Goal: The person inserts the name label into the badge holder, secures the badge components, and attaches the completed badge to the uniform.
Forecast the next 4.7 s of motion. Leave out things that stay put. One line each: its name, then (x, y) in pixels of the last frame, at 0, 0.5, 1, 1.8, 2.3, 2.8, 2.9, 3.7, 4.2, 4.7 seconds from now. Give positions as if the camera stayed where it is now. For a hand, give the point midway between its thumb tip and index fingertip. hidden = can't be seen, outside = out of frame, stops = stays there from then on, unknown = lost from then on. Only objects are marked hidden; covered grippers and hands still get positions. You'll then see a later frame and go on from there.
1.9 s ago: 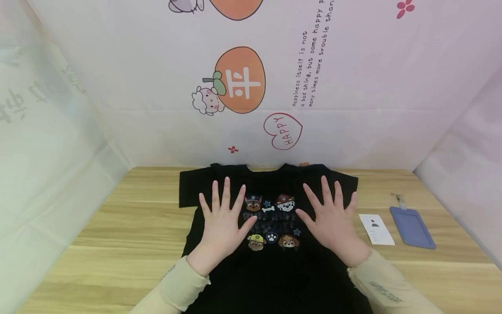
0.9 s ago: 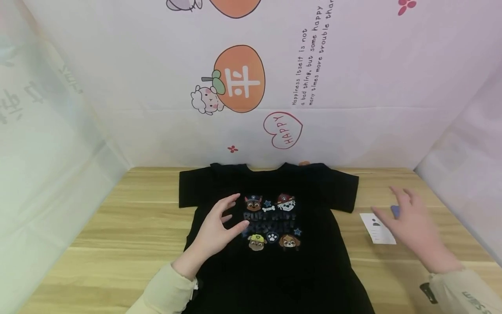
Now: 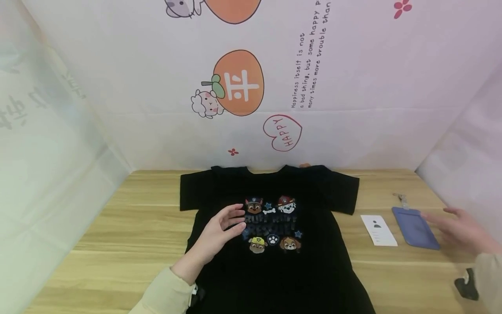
blue badge holder frame with clear window: (415, 229) (415, 229) (421, 233) (419, 232) (411, 230) (394, 226) (383, 224) (317, 215) (300, 210) (292, 208)
clear badge strap with metal pin: (403, 201) (403, 201) (403, 201) (404, 203) (395, 199) (385, 193) (377, 189) (320, 183) (307, 181) (307, 183)
left hand: (250, 215) (254, 213) (263, 212) (278, 209) (289, 210) (299, 212) (299, 212) (296, 212) (295, 213) (293, 210)

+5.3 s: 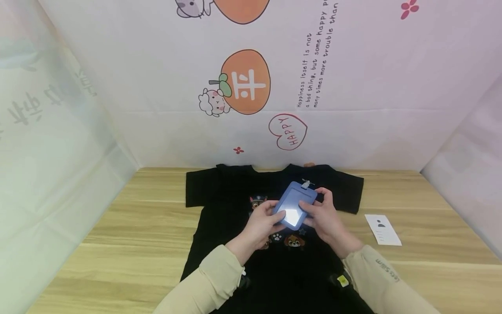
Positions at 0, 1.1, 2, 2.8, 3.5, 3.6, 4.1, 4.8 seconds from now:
blue badge holder frame with clear window: (295, 206) (280, 216) (267, 224) (262, 214) (262, 212) (261, 213) (263, 213) (272, 215)
clear badge strap with metal pin: (306, 184) (302, 201) (294, 213) (288, 206) (281, 203) (281, 203) (280, 201) (275, 201)
left hand: (288, 207) (270, 211) (259, 215) (259, 210) (258, 202) (258, 200) (270, 199) (276, 200)
right hand: (315, 195) (323, 188) (304, 209) (301, 203) (295, 200) (295, 200) (293, 198) (285, 199)

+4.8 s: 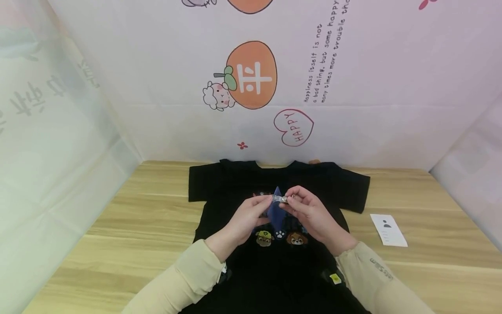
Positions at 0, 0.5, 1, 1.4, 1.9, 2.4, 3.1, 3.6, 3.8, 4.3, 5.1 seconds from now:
blue badge holder frame with clear window: (276, 214) (278, 215) (277, 216) (276, 217) (276, 219) (275, 220) (275, 213) (273, 208) (273, 209) (271, 216) (269, 222)
clear badge strap with metal pin: (280, 199) (279, 201) (278, 202) (277, 204) (276, 205) (276, 207) (278, 198) (284, 194) (284, 194) (289, 200) (293, 203)
left hand: (281, 198) (281, 199) (282, 198) (282, 201) (280, 205) (279, 204) (281, 205) (277, 198) (277, 199) (272, 205) (272, 211)
right hand: (290, 197) (288, 203) (285, 203) (286, 207) (287, 208) (290, 209) (296, 201) (297, 197) (297, 197) (302, 199) (303, 198)

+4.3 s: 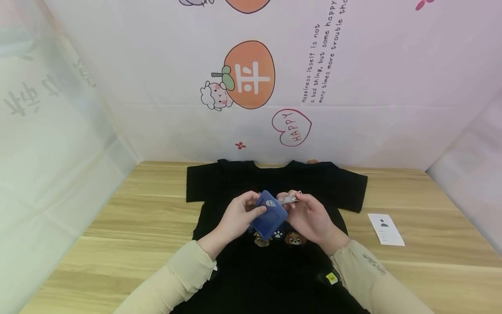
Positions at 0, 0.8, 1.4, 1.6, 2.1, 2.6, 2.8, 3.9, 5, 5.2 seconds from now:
blue badge holder frame with clear window: (269, 216) (267, 223) (266, 228) (266, 229) (258, 228) (250, 224) (248, 224) (250, 226) stops
clear badge strap with metal pin: (287, 200) (292, 204) (292, 210) (293, 211) (307, 209) (313, 210) (307, 221) (290, 233) stops
left hand: (270, 205) (270, 211) (269, 218) (270, 219) (263, 217) (254, 211) (253, 212) (254, 213) stops
right hand: (300, 199) (301, 198) (303, 201) (306, 201) (320, 198) (325, 198) (317, 210) (295, 221) stops

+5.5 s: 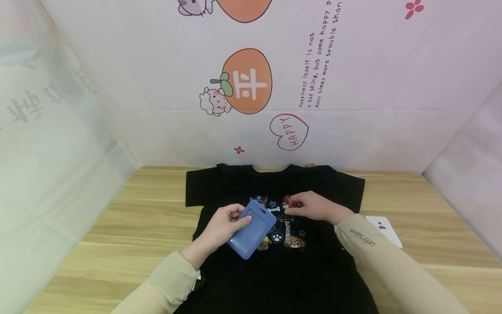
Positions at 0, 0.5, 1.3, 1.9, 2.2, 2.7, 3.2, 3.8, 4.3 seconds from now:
blue badge holder frame with clear window: (252, 229) (252, 230) (254, 234) (258, 241) (258, 243) (261, 237) (266, 230) (266, 225) (267, 224)
left hand: (256, 217) (256, 218) (259, 221) (266, 228) (265, 224) (251, 213) (248, 212) (258, 222) (258, 219)
right hand: (292, 212) (295, 208) (290, 219) (280, 233) (281, 232) (287, 226) (293, 221) (291, 216) (290, 212)

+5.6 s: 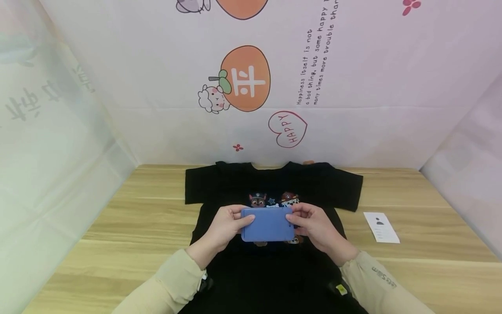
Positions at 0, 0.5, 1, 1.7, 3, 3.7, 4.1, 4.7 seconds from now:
blue badge holder frame with clear window: (267, 224) (265, 225) (263, 225) (265, 233) (246, 218) (241, 220) (240, 221) (243, 224)
blue badge holder back plate: (268, 224) (270, 224) (275, 225) (286, 232) (308, 245) (298, 265) (294, 269) (294, 268)
left hand: (260, 214) (259, 215) (256, 215) (256, 223) (237, 211) (232, 212) stops
right hand: (293, 215) (291, 214) (294, 215) (302, 221) (324, 227) (306, 245) (301, 247) (302, 246)

